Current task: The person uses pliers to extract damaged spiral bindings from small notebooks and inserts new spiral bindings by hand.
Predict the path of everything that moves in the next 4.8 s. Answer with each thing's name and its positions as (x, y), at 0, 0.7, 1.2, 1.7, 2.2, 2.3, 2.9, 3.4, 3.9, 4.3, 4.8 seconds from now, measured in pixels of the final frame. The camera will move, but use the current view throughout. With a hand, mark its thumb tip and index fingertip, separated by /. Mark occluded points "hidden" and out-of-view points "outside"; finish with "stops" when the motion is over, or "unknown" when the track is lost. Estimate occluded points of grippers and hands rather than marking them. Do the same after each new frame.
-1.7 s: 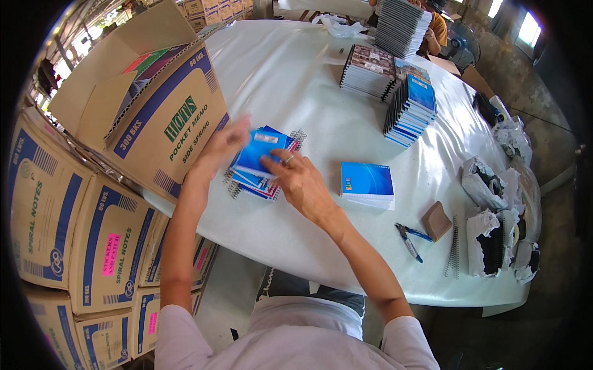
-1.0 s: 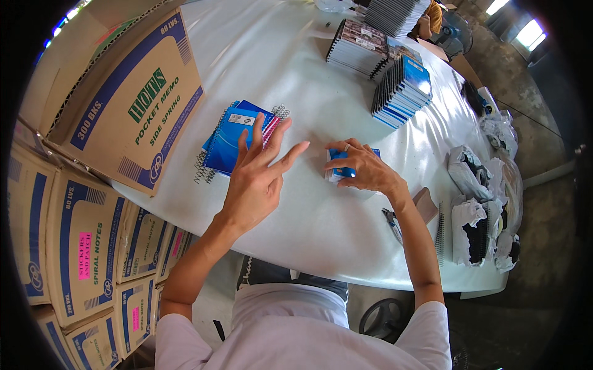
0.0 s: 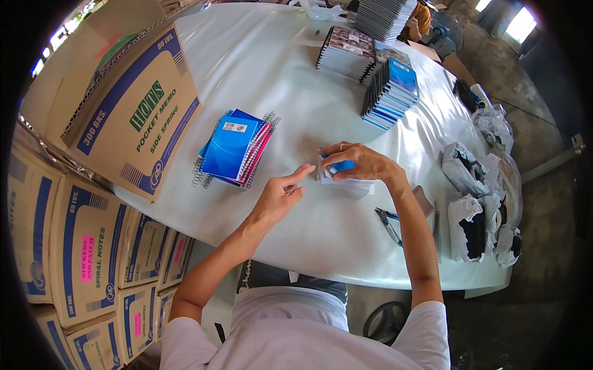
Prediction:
blue pocket notebook: (343, 165) (341, 177) (327, 216) (327, 222) (329, 221) (327, 220) (331, 220) (329, 218) (325, 219) (321, 222) (322, 225)
wire spiral coil: (438, 235) (438, 235) (438, 235) (438, 213) (431, 228) (430, 228) (439, 231) (393, 227) (390, 227) (386, 235) (383, 246)
left hand: (303, 191)/(311, 167) (319, 161)/(325, 160) (308, 216)/(304, 175) (335, 228)/(351, 203) (336, 225)/(352, 201) (337, 226)/(351, 201) (337, 225)/(349, 200) (339, 224)/(348, 197) (340, 224)/(353, 200) (337, 232)/(348, 214) (340, 239)/(352, 219)
right hand: (337, 181)/(322, 168) (327, 199)/(321, 174) (332, 223)/(341, 213) (435, 213)/(439, 216) (437, 215)/(441, 213) (436, 214)/(438, 211) (441, 206)/(441, 204) (354, 222)/(354, 214) (359, 227)/(362, 218) (350, 238)/(354, 224) (414, 226)/(416, 204)

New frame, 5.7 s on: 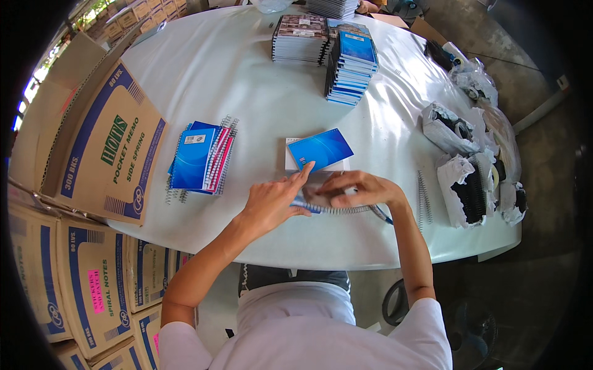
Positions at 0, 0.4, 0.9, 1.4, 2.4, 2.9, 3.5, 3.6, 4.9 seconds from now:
blue pocket notebook: (289, 205) (289, 205) (290, 201) (297, 217) (297, 216) (308, 166) (321, 170) (321, 170) (196, 151)
blue-handled pliers: (380, 213) (380, 213) (380, 213) (380, 213) (380, 213) (372, 200) (333, 212) (333, 212) (376, 199)
brown folded pad: (324, 190) (316, 194) (327, 186) (316, 202) (294, 188) (406, 167) stops
wire spiral coil: (338, 209) (335, 209) (332, 204) (327, 221) (311, 217) (326, 159) (336, 173) (335, 173) (215, 151)
left hand: (308, 215)/(309, 161) (301, 213)/(306, 161) (300, 212)/(305, 182) (298, 226)/(293, 166) (291, 215)/(272, 170) (304, 183)/(313, 148) (315, 192)/(320, 161) (315, 191)/(319, 160) (240, 197)/(251, 179)
right hand: (335, 209)/(323, 193) (333, 199)/(316, 190) (334, 199)/(325, 188) (334, 211)/(314, 200) (300, 209)/(295, 189) (372, 209)/(377, 190) (328, 228)/(327, 203) (328, 227)/(327, 203) (308, 175)/(289, 163)

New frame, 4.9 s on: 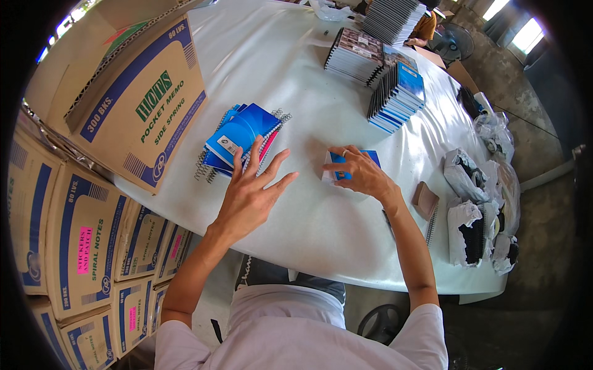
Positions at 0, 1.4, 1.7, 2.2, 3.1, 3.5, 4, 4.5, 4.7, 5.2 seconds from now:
blue pocket notebook: (352, 165) (341, 222) (339, 222) (338, 222) (336, 220) (334, 221) (330, 222) (328, 223) (329, 227) (330, 221)
brown folded pad: (424, 200) (424, 200) (424, 200) (424, 200) (424, 200) (424, 200) (424, 200) (424, 200) (424, 201) (369, 219)
wire spiral coil: (431, 227) (431, 227) (429, 236) (439, 226) (399, 233) (403, 235) (398, 239) (386, 240) (384, 254) (380, 238)
left hand: (277, 191)/(294, 177) (344, 226)/(356, 183) (349, 233)/(362, 208) (346, 229)/(359, 204) (347, 228)/(363, 205) (348, 229)/(363, 211) (344, 233)/(354, 218) (340, 237)/(349, 223) (339, 247)/(352, 229) (328, 230)/(338, 191)
right hand: (339, 186)/(325, 170) (338, 233)/(347, 219) (435, 215)/(437, 216) (425, 217)/(427, 206) (365, 234)/(371, 226) (364, 233)/(369, 223) (365, 237)/(367, 228) (366, 237)/(366, 224) (416, 221)/(416, 192) (372, 235)/(350, 215)

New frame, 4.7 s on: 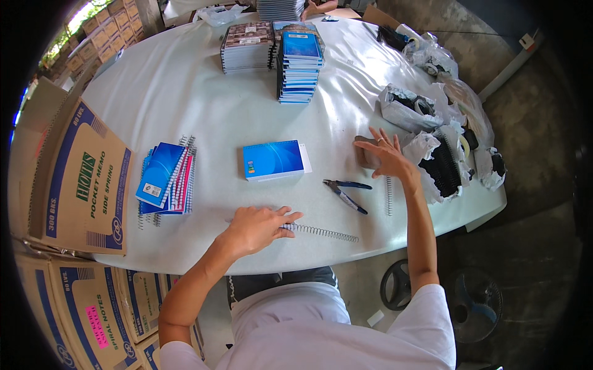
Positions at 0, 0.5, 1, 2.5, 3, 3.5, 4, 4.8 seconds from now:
blue pocket notebook: (263, 225) (264, 218) (259, 218) (273, 215) (274, 216) (245, 160) (269, 173) (160, 158)
blue-handled pliers: (346, 191) (346, 191) (346, 191) (346, 191) (346, 191) (346, 191) (304, 208) (331, 183)
brown folded pad: (367, 153) (290, 202) (276, 203) (256, 198) (248, 199) (361, 142) (360, 157) (360, 157)
wire spiral coil: (321, 231) (304, 217) (286, 220) (260, 215) (262, 217) (223, 151) (270, 174) (151, 168)
left hand: (290, 238)/(297, 214) (272, 226)/(264, 185) (270, 222)/(262, 173) (263, 216)/(222, 171) (261, 216)/(219, 175) (257, 180)/(253, 142) (274, 195)/(269, 167) (171, 188)/(168, 156)
right hand: (369, 176)/(355, 148) (307, 215)/(282, 203) (290, 207)/(276, 199) (264, 202)/(259, 195) (252, 207)/(253, 199) (348, 180)/(353, 156) (308, 224)/(301, 202) (333, 189)/(329, 178)

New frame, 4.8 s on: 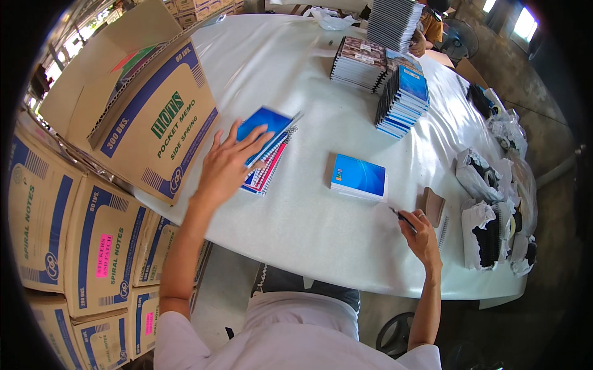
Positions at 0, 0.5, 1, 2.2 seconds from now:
blue pocket notebook: (262, 132) (272, 161) (244, 147) (257, 150)
wire spiral coil: (275, 140) (288, 164) (272, 153) (236, 153)
left hand: (260, 164)/(272, 133) (240, 166)/(268, 125) (240, 141)/(237, 121) (282, 106)/(269, 115)
right hand: (400, 225)/(401, 215) (314, 180)/(321, 138) (285, 156)/(290, 145) (240, 203)/(238, 195)

